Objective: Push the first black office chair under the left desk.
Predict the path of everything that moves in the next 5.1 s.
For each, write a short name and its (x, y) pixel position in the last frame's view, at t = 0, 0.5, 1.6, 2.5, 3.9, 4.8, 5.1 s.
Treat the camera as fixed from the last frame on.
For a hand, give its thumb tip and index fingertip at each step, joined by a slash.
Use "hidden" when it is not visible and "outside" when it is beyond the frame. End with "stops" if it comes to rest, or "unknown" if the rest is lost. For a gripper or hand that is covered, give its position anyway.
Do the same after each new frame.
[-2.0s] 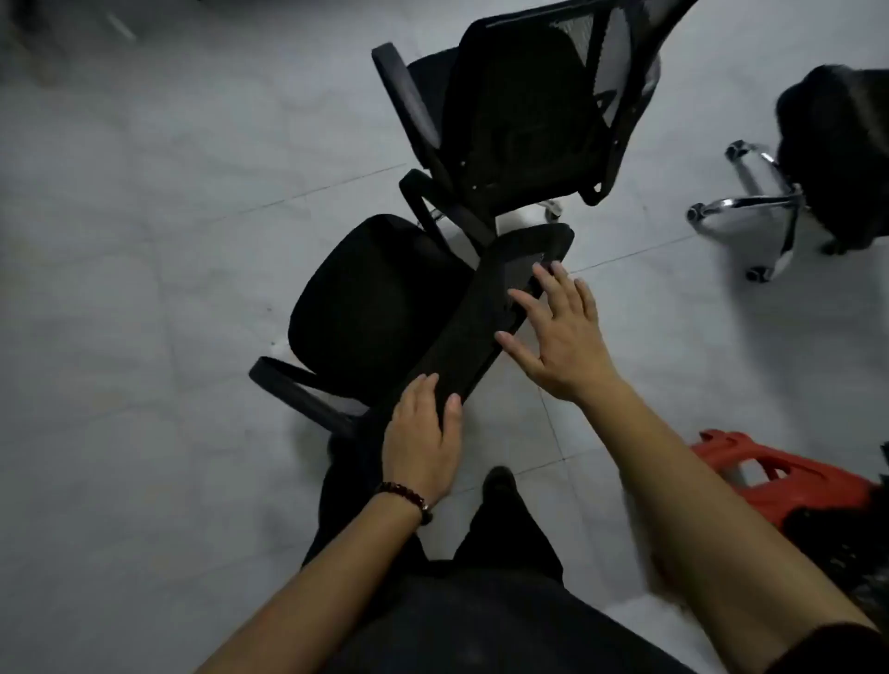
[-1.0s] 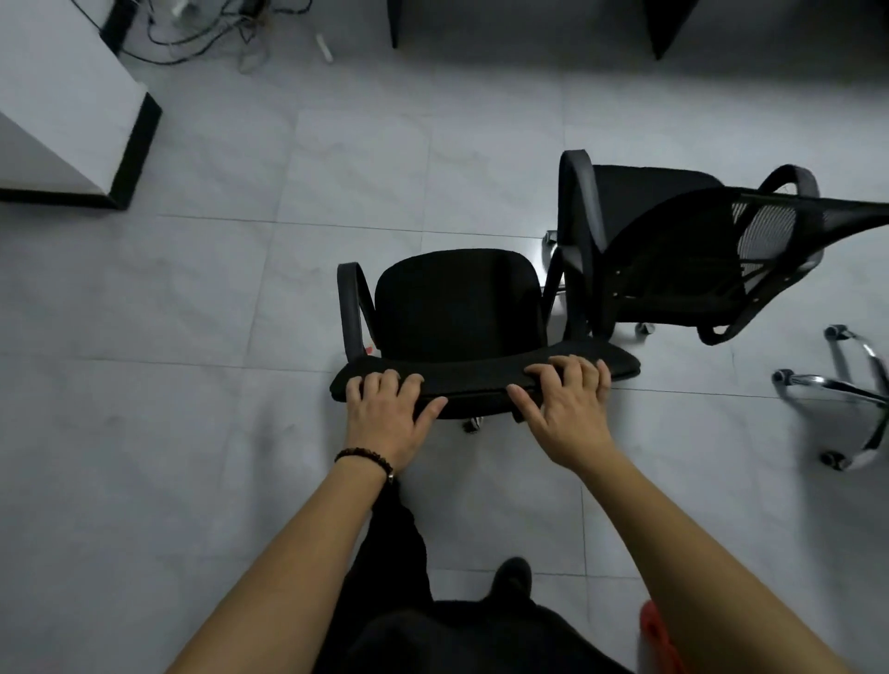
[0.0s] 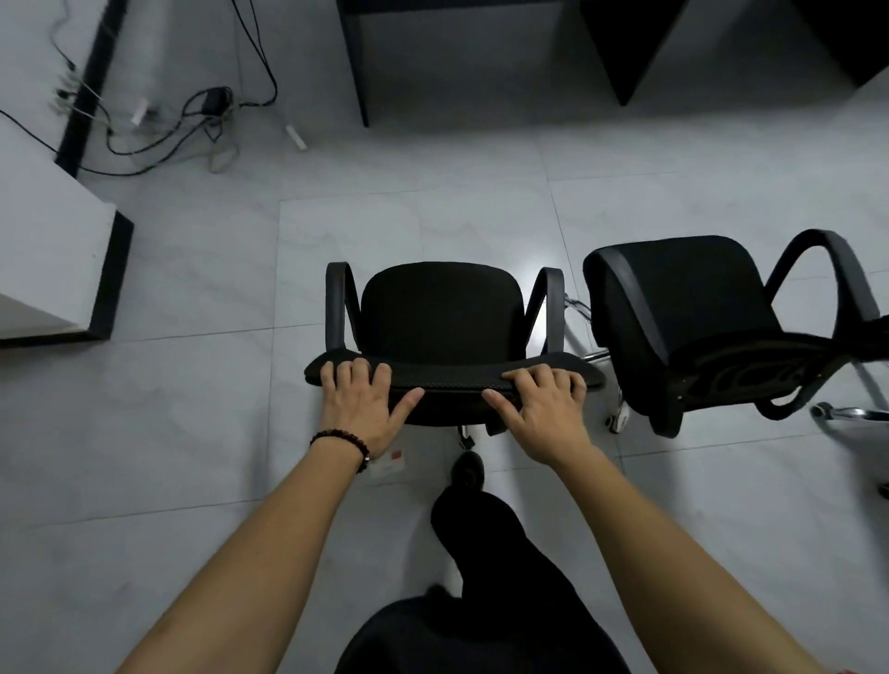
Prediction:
black office chair: (444, 333) (400, 250) (414, 104) (419, 80) (414, 93) stops
left hand: (415, 388)/(381, 381) (369, 237)/(341, 246) (388, 7)/(365, 26) outside outside (880, 349)/outside outside
right hand: (492, 391)/(508, 378) (436, 224)/(453, 228) (439, 7)/(453, 26) outside (565, 62)/(602, 58) outside outside

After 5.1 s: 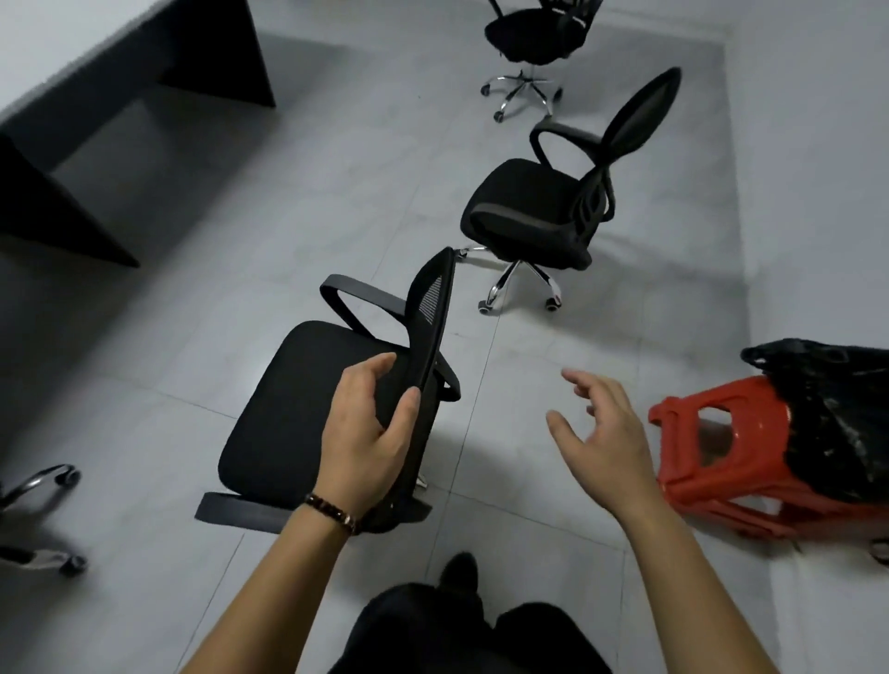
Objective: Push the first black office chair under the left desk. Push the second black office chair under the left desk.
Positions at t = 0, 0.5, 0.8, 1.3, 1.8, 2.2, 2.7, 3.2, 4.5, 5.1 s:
black office chair: (333, 403) (340, 409) (344, 412) (288, 390) (207, 354) (133, 331) (70, 300) (20, 269) (25, 278) (145, 261)
left hand: (413, 391)/(396, 358) (412, 329)/(388, 337) (412, 377)/(404, 406) (311, 335)/(297, 376) (167, 299)/(152, 336) (35, 252)/(53, 283) outside outside outside outside
right hand: (552, 415)/(560, 374) (447, 277)/(430, 261) (443, 313)/(429, 301) (336, 290)/(339, 277) (195, 253)/(223, 252) (86, 209)/(121, 210) outside/(28, 185) outside outside (8, 139)/(20, 130)

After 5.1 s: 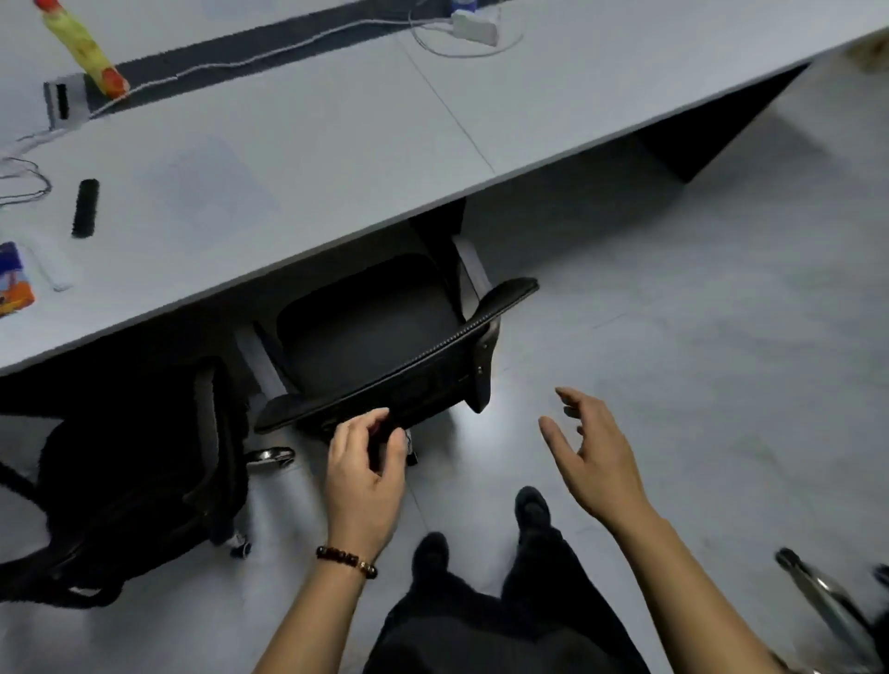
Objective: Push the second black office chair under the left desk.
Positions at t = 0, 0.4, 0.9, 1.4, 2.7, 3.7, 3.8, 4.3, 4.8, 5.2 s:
black office chair: (847, 611) (847, 611) (847, 611) (847, 611) outside outside outside outside outside outside
left hand: (397, 430)/(390, 412) (575, 558)/(583, 531) outside outside outside outside outside outside outside outside/(863, 361)
right hand: (545, 422)/(558, 390) outside outside outside outside outside outside outside outside outside

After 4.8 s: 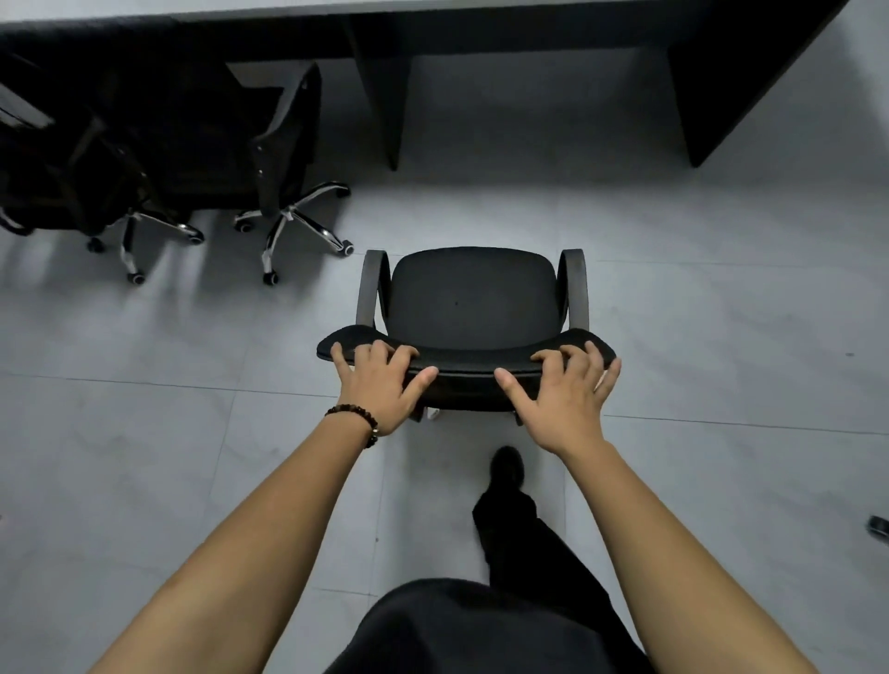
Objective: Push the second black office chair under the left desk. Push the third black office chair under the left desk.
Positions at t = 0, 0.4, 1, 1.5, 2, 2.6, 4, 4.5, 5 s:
black office chair: (472, 322) (481, 238) (494, 147) (468, 121) (444, 141) (448, 141) (449, 182) stops
left hand: (429, 365)/(411, 354) (447, 212)/(430, 218) (452, 62)/(440, 78) (440, 38)/(425, 58) (408, 64)/(397, 88) (409, 65)/(396, 85) (633, 85)/(643, 76) outside outside
right hand: (504, 368)/(536, 358) (511, 210)/(541, 216) (505, 68)/(535, 86) (489, 32)/(516, 47) (468, 61)/(488, 69) (471, 62)/(489, 74) (737, 269)/(801, 270) outside outside

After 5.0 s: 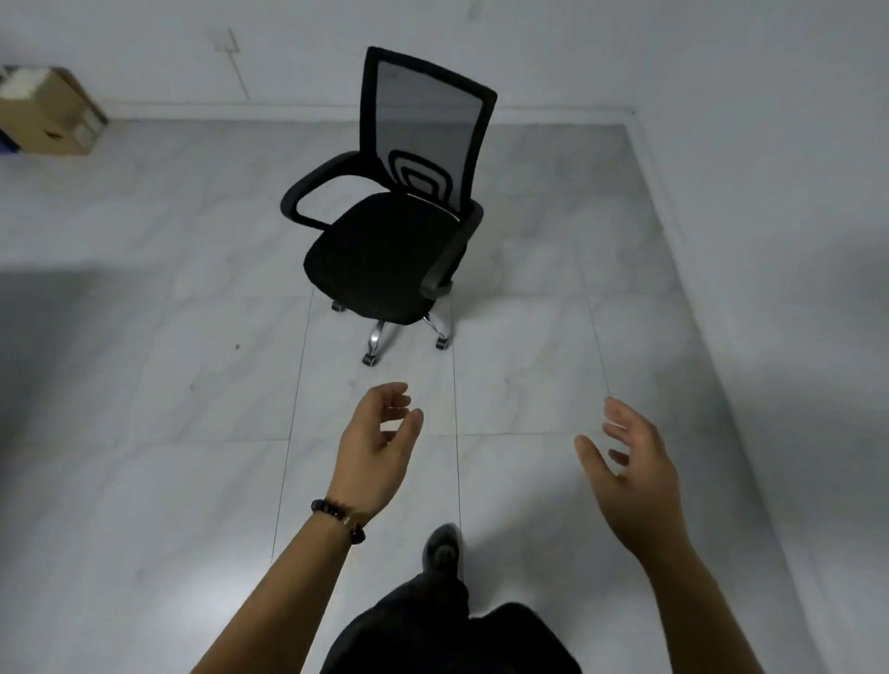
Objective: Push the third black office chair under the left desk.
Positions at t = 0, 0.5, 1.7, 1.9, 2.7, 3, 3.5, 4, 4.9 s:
black office chair: (393, 236) (393, 236) (393, 236) (392, 231) (342, 295) (285, 329) (181, 397) (72, 495) outside
left hand: (414, 409)/(407, 387) (539, 157)/(531, 144) (431, 52)/(421, 67) (439, 66)/(438, 86) (387, 157)/(400, 176) (328, 206)/(341, 224) (194, 271)/(213, 308) (42, 405)/(77, 447) outside
right hand: (582, 440)/(604, 402) (634, 179)/(649, 158) (412, 31)/(393, 32) (408, 43)/(390, 61) (358, 128)/(349, 145) (301, 168)/(297, 183) (168, 244)/(176, 255) (52, 364)/(60, 364) outside

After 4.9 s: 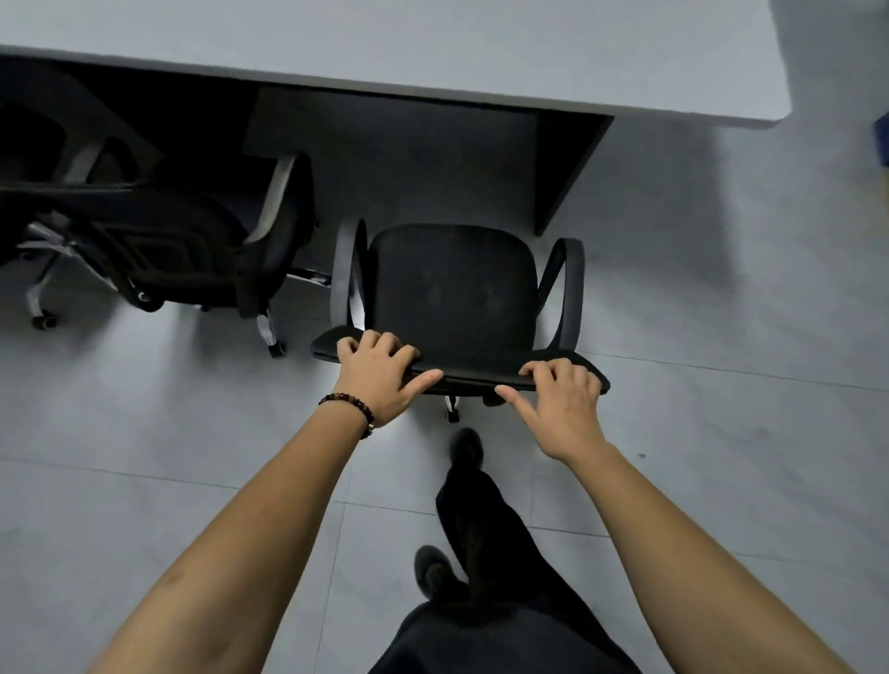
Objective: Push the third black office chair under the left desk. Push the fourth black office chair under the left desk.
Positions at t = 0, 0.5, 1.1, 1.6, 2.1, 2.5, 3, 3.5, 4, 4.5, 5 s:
black office chair: (456, 308) (480, 250) (450, 245) (449, 247) (455, 252) (451, 253) (453, 248) (441, 238) (441, 238) (441, 238) hidden
left hand: (438, 372)/(413, 355) (448, 269)/(439, 261) (407, 259)/(392, 250) (393, 249)/(373, 247) (398, 248)/(378, 251) (400, 253)/(378, 249) (371, 215)/(377, 214) (424, 251)/(430, 227) outside outside outside
right hand: (505, 385)/(526, 375) (547, 294)/(550, 283) (499, 273)/(506, 265) (489, 274)/(499, 270) (498, 278)/(506, 270) (500, 277)/(509, 268) (505, 270)/(511, 248) (591, 402)/(645, 384) outside outside outside

